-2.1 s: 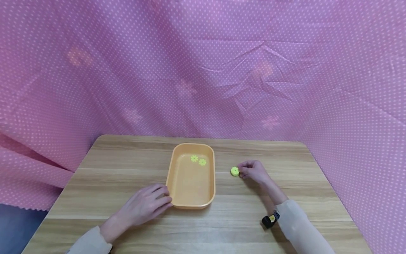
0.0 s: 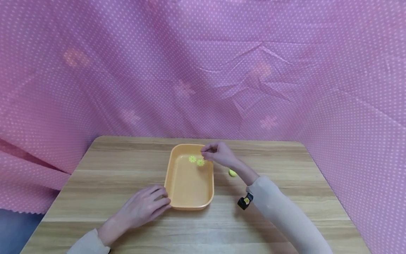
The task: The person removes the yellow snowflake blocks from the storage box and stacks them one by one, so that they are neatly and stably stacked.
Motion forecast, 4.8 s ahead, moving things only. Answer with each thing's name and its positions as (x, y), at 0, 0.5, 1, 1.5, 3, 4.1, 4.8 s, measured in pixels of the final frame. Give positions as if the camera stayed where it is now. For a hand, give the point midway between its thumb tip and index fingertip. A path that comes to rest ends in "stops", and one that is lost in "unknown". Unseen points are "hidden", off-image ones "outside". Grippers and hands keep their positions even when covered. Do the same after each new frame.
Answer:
yellow snowflake block: (192, 159) (192, 159) (192, 159) (192, 160) (187, 166) (186, 169) (185, 169)
right hand: (200, 153) (191, 154) (188, 154) (188, 156) (184, 165) (183, 170) (183, 171)

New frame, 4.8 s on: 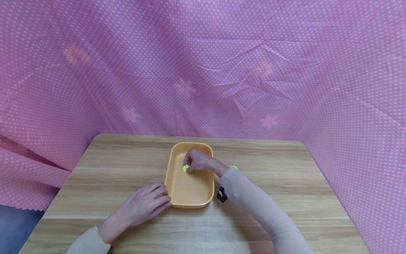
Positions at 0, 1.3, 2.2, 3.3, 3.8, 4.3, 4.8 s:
yellow snowflake block: (186, 168) (191, 165) (210, 160) (232, 165) (233, 167) stops
right hand: (183, 169) (190, 163) (209, 159) (231, 163) stops

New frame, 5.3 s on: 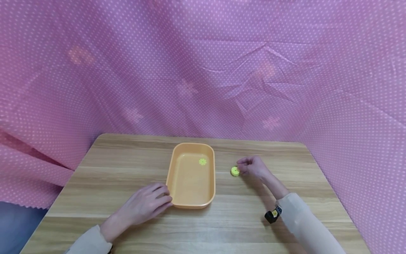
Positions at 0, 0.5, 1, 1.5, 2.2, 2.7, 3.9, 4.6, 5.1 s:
yellow snowflake block: (202, 162) (202, 162) (202, 162) (202, 162) (202, 162) (202, 162) (197, 166) (196, 169) (192, 172)
right hand: (235, 166) (234, 161) (225, 154) (214, 152) (198, 153) (194, 152) (189, 162) (191, 164) (190, 171)

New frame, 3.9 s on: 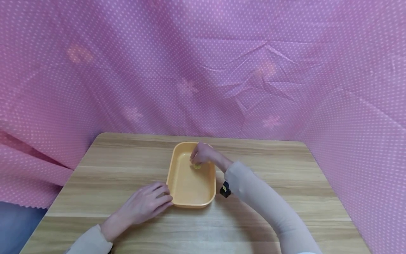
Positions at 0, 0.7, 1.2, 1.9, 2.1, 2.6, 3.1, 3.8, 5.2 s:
yellow snowflake block: (197, 165) (195, 168) (192, 171) (191, 172) (191, 172) (191, 170) (190, 168) (193, 164) (227, 158)
right hand: (189, 161) (190, 163) (190, 170) (189, 173) (189, 173) (188, 170) (189, 166) (193, 161) (228, 157)

